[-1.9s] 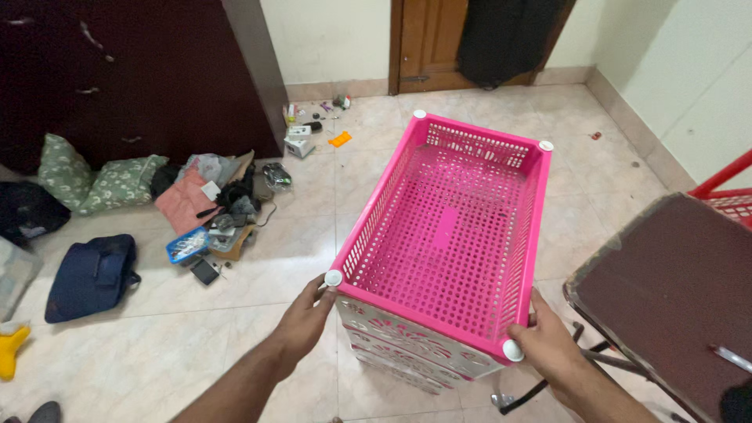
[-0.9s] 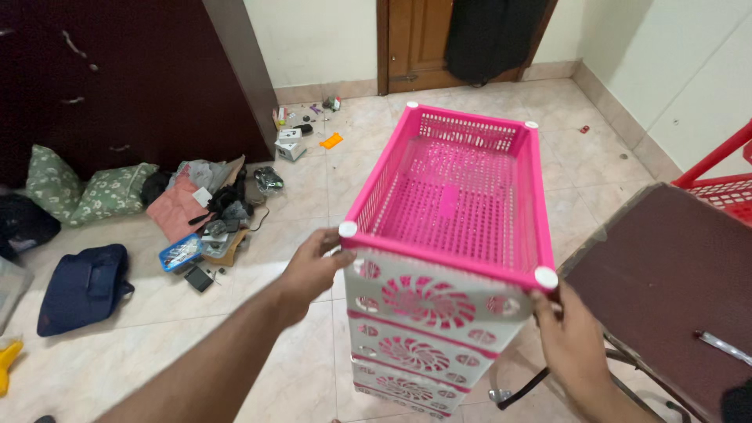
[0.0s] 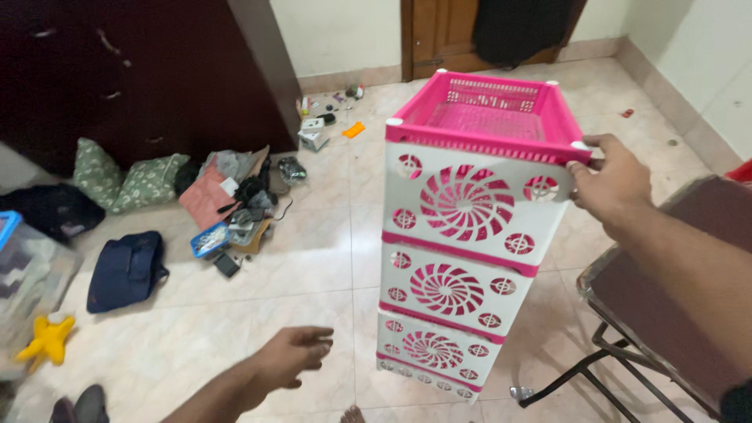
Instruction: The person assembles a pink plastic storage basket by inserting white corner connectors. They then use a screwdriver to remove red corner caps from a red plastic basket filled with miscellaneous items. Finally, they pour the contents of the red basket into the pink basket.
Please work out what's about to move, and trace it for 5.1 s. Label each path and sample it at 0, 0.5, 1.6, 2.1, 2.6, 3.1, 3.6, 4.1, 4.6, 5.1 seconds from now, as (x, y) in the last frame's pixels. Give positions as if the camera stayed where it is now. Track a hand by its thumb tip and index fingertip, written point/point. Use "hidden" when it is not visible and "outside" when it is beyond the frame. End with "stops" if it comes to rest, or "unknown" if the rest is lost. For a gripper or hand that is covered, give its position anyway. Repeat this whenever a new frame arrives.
pink and white plastic basket rack: (464, 217) (447, 219) (446, 251) (433, 262) (416, 261) (433, 264) (469, 241) (510, 211) (510, 203) (473, 229)
left hand: (328, 349)/(331, 335) (356, 244)/(344, 221) (352, 286)/(348, 275) (356, 330)/(350, 319) (425, 353)/(416, 350) (415, 331)/(419, 348) (389, 334)/(397, 340) (343, 327)/(359, 335) (346, 329)/(362, 335) (356, 329)/(364, 333)
right hand: (573, 167)/(584, 141) (552, 178)/(567, 122) (531, 375)/(553, 341) (542, 365)/(571, 373) (502, 355)/(537, 314) (449, 400)/(455, 358) (519, 317)/(527, 302) (599, 237)/(600, 230) (609, 214)/(611, 196) (536, 305)/(538, 286)

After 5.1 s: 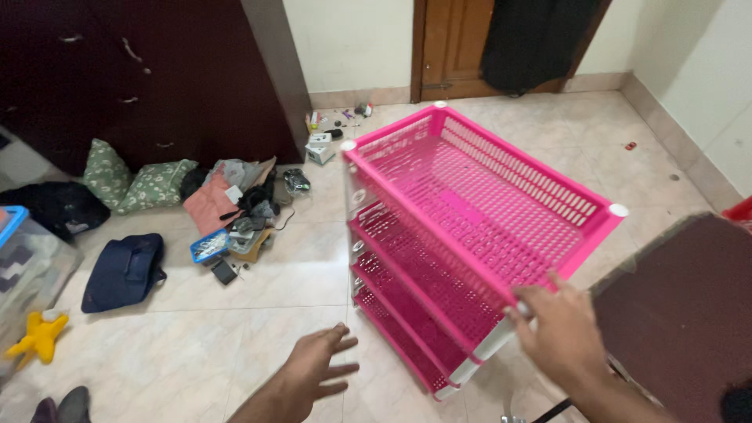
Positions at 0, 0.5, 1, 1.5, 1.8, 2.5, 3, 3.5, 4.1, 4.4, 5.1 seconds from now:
pink and white plastic basket rack: (458, 241) (424, 251) (443, 245) (462, 233) (456, 234) (453, 230) (446, 235) (468, 233) (484, 223) (505, 217) (527, 208)
left hand: (337, 326)/(345, 332) (344, 309)/(353, 253) (370, 280)/(394, 256) (436, 286)/(457, 269) (438, 297)/(441, 259) (347, 265)/(336, 284) (355, 294)/(345, 303) (385, 318)/(383, 328) (348, 337)/(347, 342) (344, 333)/(345, 338) (334, 339)/(334, 347)
right hand: (511, 318)/(515, 301) (464, 378)/(467, 348) (493, 374)/(491, 344) (602, 311)/(590, 286) (593, 279)/(585, 258) (448, 340)/(460, 270) (473, 328)/(485, 265) (416, 354)/(436, 300) (444, 294)/(453, 277) (511, 234)/(520, 226) (567, 204)/(576, 197)

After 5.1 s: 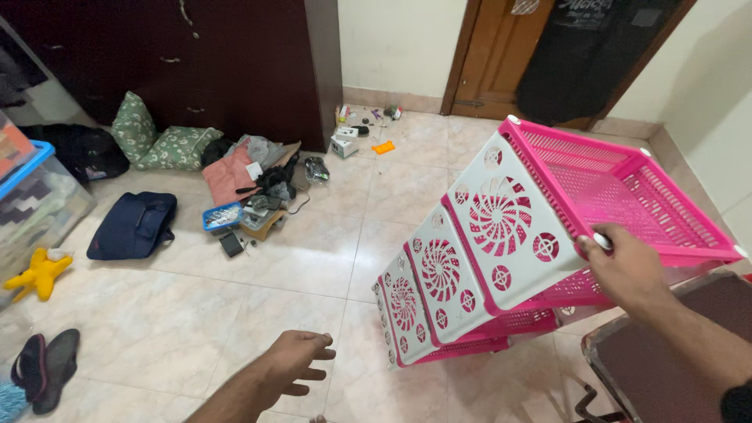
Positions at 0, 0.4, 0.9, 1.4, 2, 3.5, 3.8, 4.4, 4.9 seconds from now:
pink and white plastic basket rack: (541, 241) (523, 245) (513, 249) (478, 255) (453, 264) outside (284, 320) stops
left hand: (325, 338)/(323, 346) (340, 334)/(338, 342) (389, 329)/(373, 335) (428, 301)/(400, 289) (365, 297)/(364, 278) outside outside (314, 319)/(310, 276) (498, 388)/(476, 345)
right hand: (583, 244)/(592, 239) (507, 273)/(518, 263) (459, 344)/(470, 322) (474, 356)/(494, 319) (483, 335)/(502, 331) outside (90, 391)/(97, 399) (428, 350)/(426, 338) outside

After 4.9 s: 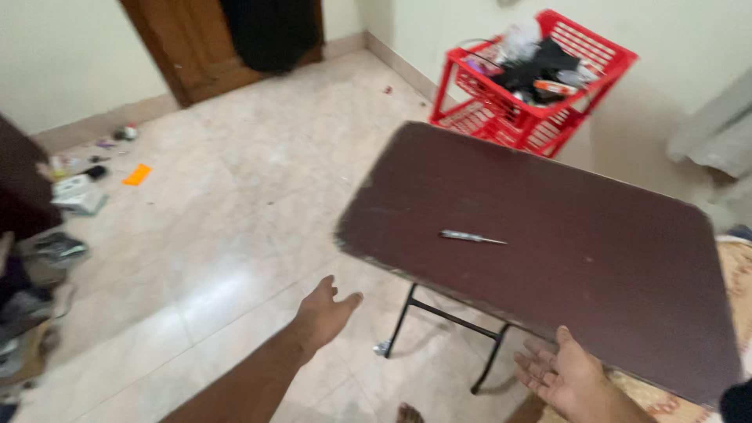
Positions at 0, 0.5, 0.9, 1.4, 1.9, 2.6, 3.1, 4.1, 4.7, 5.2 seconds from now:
dark brown folding table: (535, 247) (516, 220) (497, 213) (381, 206) (372, 182) (297, 265) (297, 265) (297, 265) (297, 265) (262, 221)
red plastic basket rack: (529, 88) (529, 88) (529, 88) (529, 88) (529, 88) (529, 88) (529, 88) (543, 166) (552, 200) (581, 242)
left hand: (358, 295)/(330, 278) (365, 240)/(373, 249) (348, 254)/(355, 260) (249, 315)/(262, 314) (250, 307)/(211, 336) (472, 252)/(429, 224) (510, 215)/(431, 213) (556, 258)/(547, 270) (420, 303)/(408, 312) (301, 311)/(294, 321)
right hand: (564, 334)/(553, 340) (584, 345)/(568, 342) (559, 334)/(550, 336) (468, 294)/(465, 299) (452, 258)/(448, 263) (601, 291)/(592, 283) (665, 309)/(643, 301) (566, 246)/(552, 261) (609, 278)/(604, 278) (630, 332)/(626, 337)

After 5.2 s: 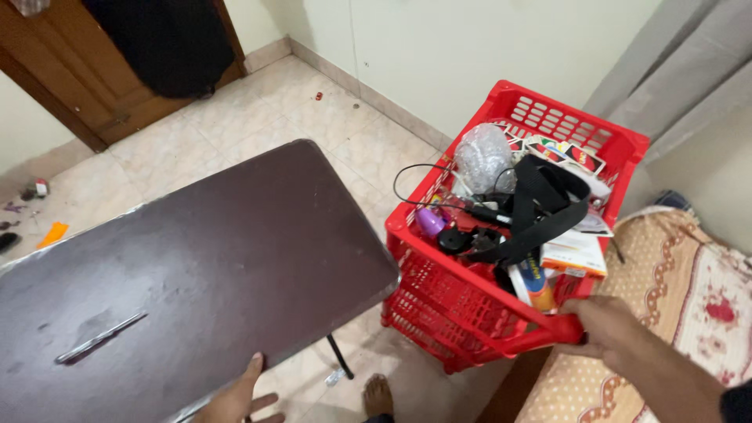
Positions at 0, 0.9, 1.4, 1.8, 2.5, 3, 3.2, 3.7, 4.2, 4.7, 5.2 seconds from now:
dark brown folding table: (188, 288) (261, 247) (261, 235) (268, 211) (193, 202) stops
red plastic basket rack: (511, 229) (564, 251) (562, 253) (560, 238) (498, 279) (397, 304) (355, 323) (330, 346) (257, 332) (218, 330) (215, 329)
small clear-handled screwdriver: (100, 338) (100, 338) (100, 338) (100, 338) (100, 338) (100, 338) (100, 338) (100, 338) (100, 338) (100, 338) outside
left hand: (256, 359)/(255, 365) (395, 313)/(426, 268) (357, 304)/(407, 276) (366, 266)/(403, 233) (401, 304)/(377, 291) (272, 366)/(271, 368) (211, 398)/(208, 398) outside outside outside outside
right hand: (565, 307)/(563, 310) (516, 325)/(528, 279) (547, 320)/(539, 295) (549, 312)/(537, 292) (438, 366)/(438, 333) outside/(298, 398) outside outside/(152, 404) (172, 295)/(169, 278) (195, 257)/(172, 232) (193, 249)/(183, 242)

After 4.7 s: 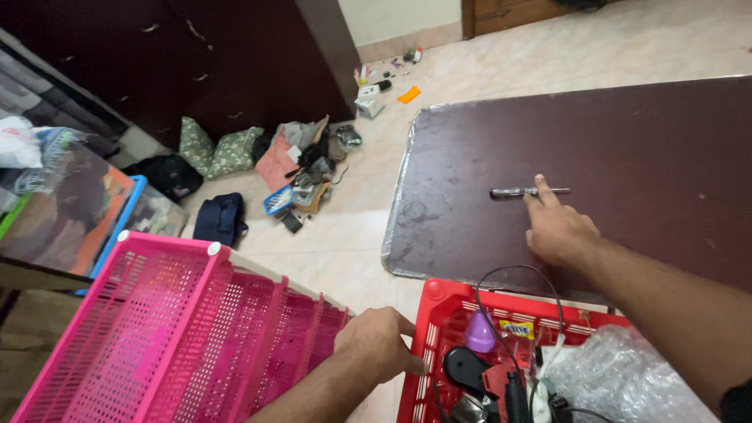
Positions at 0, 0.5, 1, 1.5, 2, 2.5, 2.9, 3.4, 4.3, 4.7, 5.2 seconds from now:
red plastic basket rack: (541, 358) (540, 356) (574, 386) outside outside outside outside outside outside outside outside
small clear-handled screwdriver: (525, 192) (519, 186) (535, 217) outside outside outside outside outside outside outside outside
left hand: (422, 376)/(415, 342) (420, 370)/(415, 342) (423, 355)/(421, 326) outside/(405, 417) outside outside outside outside outside outside outside
right hand: (533, 235)/(530, 194) (535, 224)/(528, 208) (547, 218)/(539, 214) outside outside outside outside outside outside outside outside

